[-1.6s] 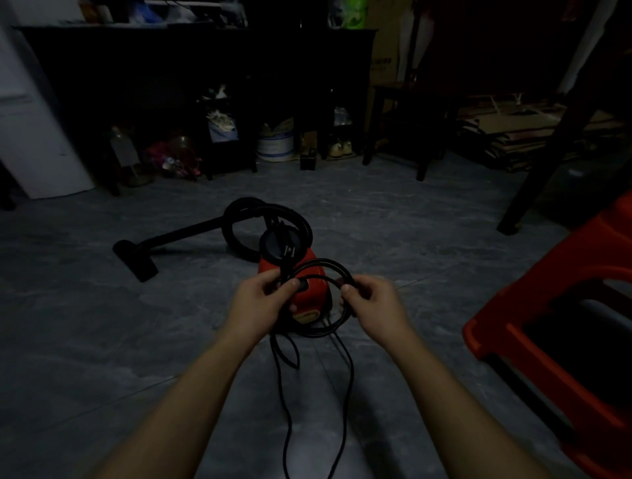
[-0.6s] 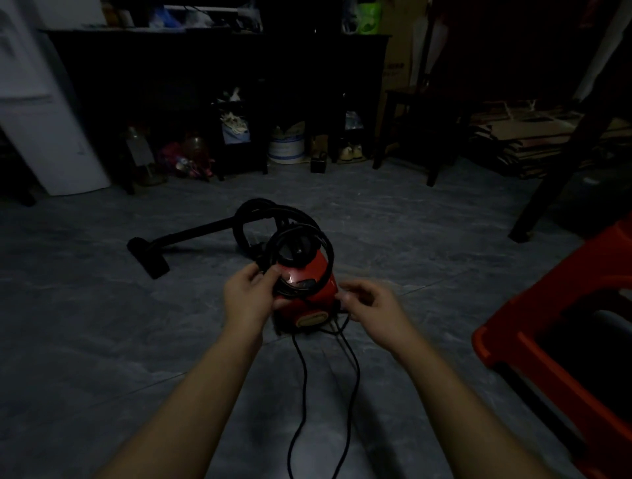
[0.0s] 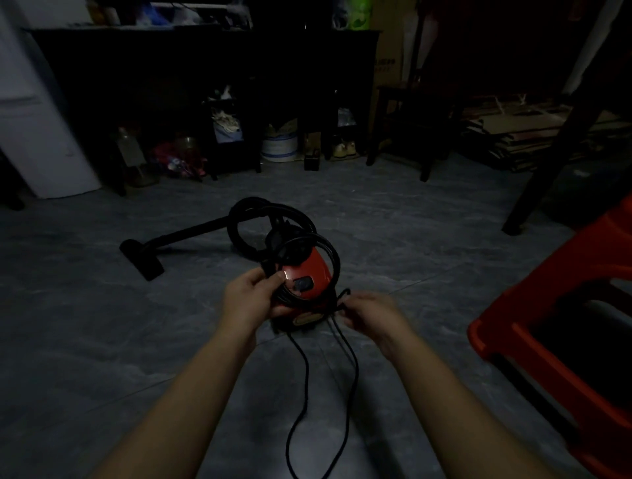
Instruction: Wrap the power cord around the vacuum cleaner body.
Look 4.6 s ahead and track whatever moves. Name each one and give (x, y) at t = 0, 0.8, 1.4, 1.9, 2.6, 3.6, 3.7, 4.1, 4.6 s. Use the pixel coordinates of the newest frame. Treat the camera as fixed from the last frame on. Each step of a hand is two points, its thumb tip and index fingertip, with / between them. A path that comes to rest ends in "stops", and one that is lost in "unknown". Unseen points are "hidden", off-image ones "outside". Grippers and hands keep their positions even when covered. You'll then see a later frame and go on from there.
black power cord: (308, 286) (317, 303) (307, 304) (320, 313) (329, 323) (296, 275) (297, 277) (308, 280) (321, 285)
left hand: (282, 275)/(285, 274) (296, 307)/(301, 304) (298, 323)/(311, 329) (296, 266)/(303, 279) (310, 301)/(314, 288) (274, 261)/(273, 256) (274, 265)/(274, 259) (288, 277)/(293, 272) (306, 291)/(302, 282)
right hand: (342, 302)/(341, 302) (351, 276)/(340, 268) (332, 277)/(319, 270) (346, 276)/(344, 286) (347, 280)/(346, 284) (321, 305)/(318, 326) (325, 296)/(325, 309) (341, 274)/(330, 271) (351, 281)/(344, 277)

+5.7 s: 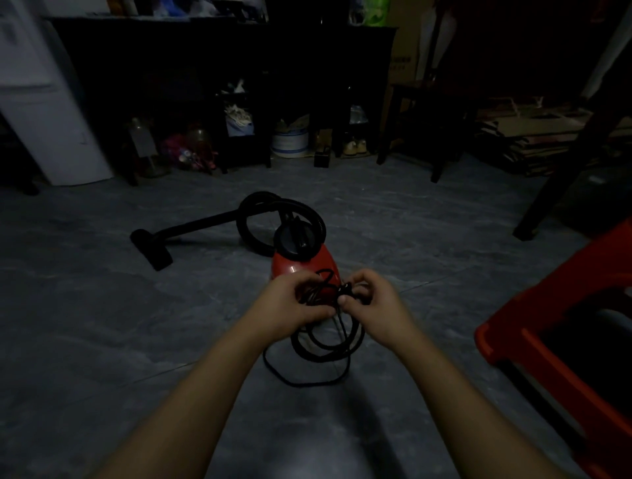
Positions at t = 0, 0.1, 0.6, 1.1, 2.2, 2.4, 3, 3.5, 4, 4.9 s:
black power cord: (327, 326) (329, 326) (334, 310) (338, 294) (327, 310) (319, 317) (310, 313) (319, 316) (314, 344) (331, 312)
left hand: (332, 311)/(327, 283) (329, 311)/(326, 284) (320, 295)/(318, 271) (317, 283)/(312, 259) (320, 286)/(324, 264) (310, 288)/(322, 271) (305, 283)/(315, 270) (310, 282)/(312, 269) (340, 301)/(324, 297) (313, 265)/(317, 267)
right hand: (339, 300)/(345, 288) (337, 297)/(340, 287) (358, 273)/(363, 269) (375, 266)/(372, 265) (346, 291)/(346, 269) (335, 298)/(333, 274) (328, 297)/(327, 278) (338, 299)/(337, 287) (323, 313)/(312, 292) (351, 286)/(345, 283)

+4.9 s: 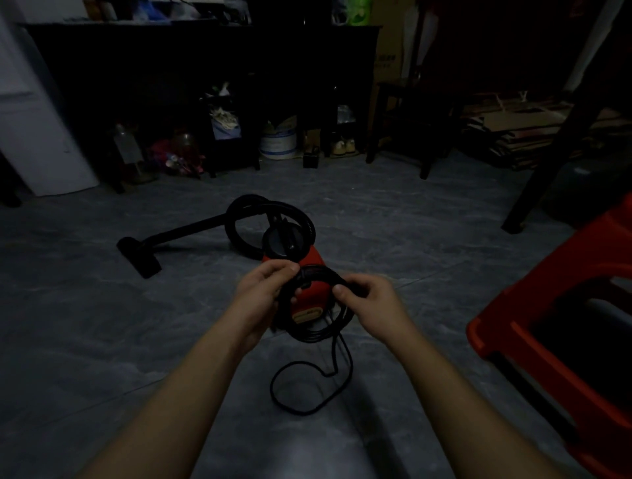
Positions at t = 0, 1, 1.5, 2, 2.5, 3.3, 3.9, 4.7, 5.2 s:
black power cord: (316, 314) (312, 322) (317, 333) (315, 333) (311, 312) (297, 301) (305, 295) stops
left hand: (296, 268)/(301, 269) (298, 285)/(296, 277) (309, 303)/(306, 287) (311, 299)/(317, 282) (294, 276)/(293, 265) (269, 265)/(266, 257) (275, 261)/(273, 253) (268, 263)/(267, 260) (272, 264)/(269, 260)
right hand: (336, 287)/(331, 284) (332, 283)/(324, 282) (329, 294)/(323, 290) (326, 289)/(324, 287) (340, 294)/(328, 294) (339, 300)/(328, 297) (332, 291)/(328, 282) (322, 286)/(321, 271) (322, 289)/(323, 273)

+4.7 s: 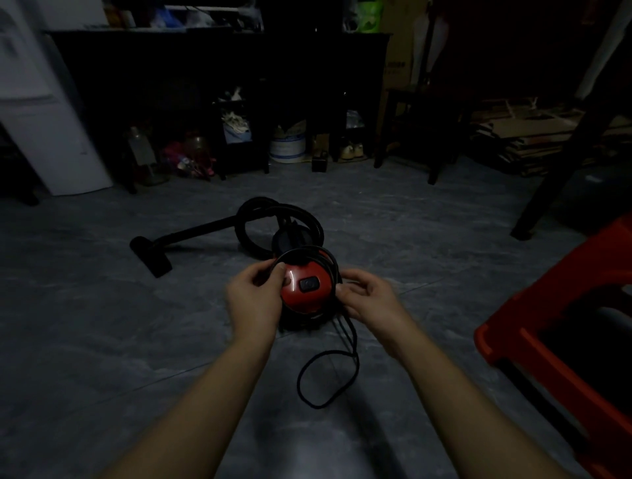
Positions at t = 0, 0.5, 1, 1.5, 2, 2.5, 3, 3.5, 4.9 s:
black power cord: (310, 298) (312, 298) (323, 340) (316, 325) (310, 307) (312, 303) (312, 303) (317, 301) (324, 313)
left hand: (281, 264)/(280, 260) (285, 264)/(282, 260) (310, 301)/(308, 283) (310, 290)/(316, 281) (287, 270)/(288, 263) (289, 264)/(290, 260) (293, 270)/(295, 265) (294, 275)/(301, 265) (303, 290)/(303, 279)
right hand: (333, 286)/(332, 272) (333, 289)/(333, 274) (348, 316)/(334, 302) (345, 294)/(337, 288) (351, 286)/(347, 289) (343, 290)/(336, 291) (347, 285)/(332, 288) (348, 281)/(336, 287) (349, 284)/(332, 296)

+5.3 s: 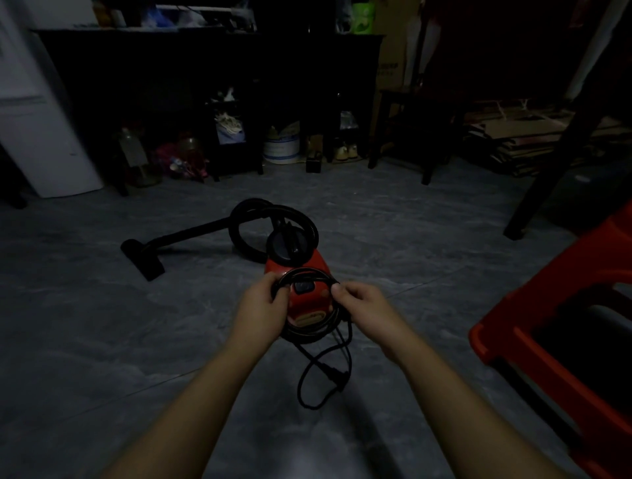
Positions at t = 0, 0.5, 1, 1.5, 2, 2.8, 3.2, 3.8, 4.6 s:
black power cord: (312, 314) (319, 335) (313, 308) (318, 308) (322, 318) (317, 313) (312, 311) (314, 319) (318, 319)
left hand: (286, 285)/(296, 282) (321, 306)/(319, 303) (300, 274)/(304, 276) (306, 278)/(306, 279) (313, 275)/(320, 281) (313, 275)/(320, 273) (302, 268)/(311, 271) (298, 257)/(310, 286) (300, 270)/(312, 288)
right hand: (335, 282)/(323, 299) (333, 294)/(320, 294) (341, 287)/(332, 293) (340, 291)/(333, 287) (340, 293)/(339, 280) (338, 294)/(334, 296) (339, 290)/(331, 283) (339, 296)/(326, 289) (341, 295)/(327, 290)

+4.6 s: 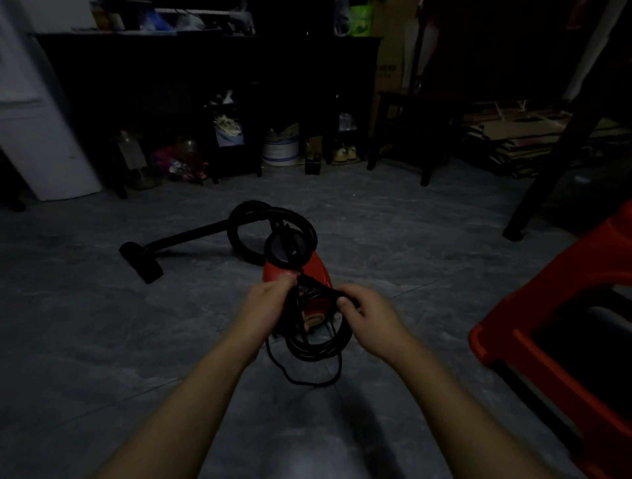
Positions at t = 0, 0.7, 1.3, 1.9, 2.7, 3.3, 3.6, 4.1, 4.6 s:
black power cord: (315, 322) (315, 321) (306, 321) (309, 321) (325, 318) (340, 342) (339, 344) (331, 318) (320, 295)
left hand: (296, 273)/(310, 291) (302, 308)/(312, 297) (280, 313)/(306, 302) (292, 300)/(299, 279) (307, 300)/(313, 289) (328, 320)/(322, 280) (331, 326)/(331, 313) (313, 299)/(313, 290) (299, 281)/(297, 272)
right hand: (339, 298)/(325, 293) (335, 297)/(329, 279) (321, 311)/(311, 282) (327, 298)/(317, 294) (338, 286)/(330, 289) (337, 310)/(331, 308) (332, 315)/(329, 312) (343, 286)/(337, 283) (346, 275)/(329, 309)

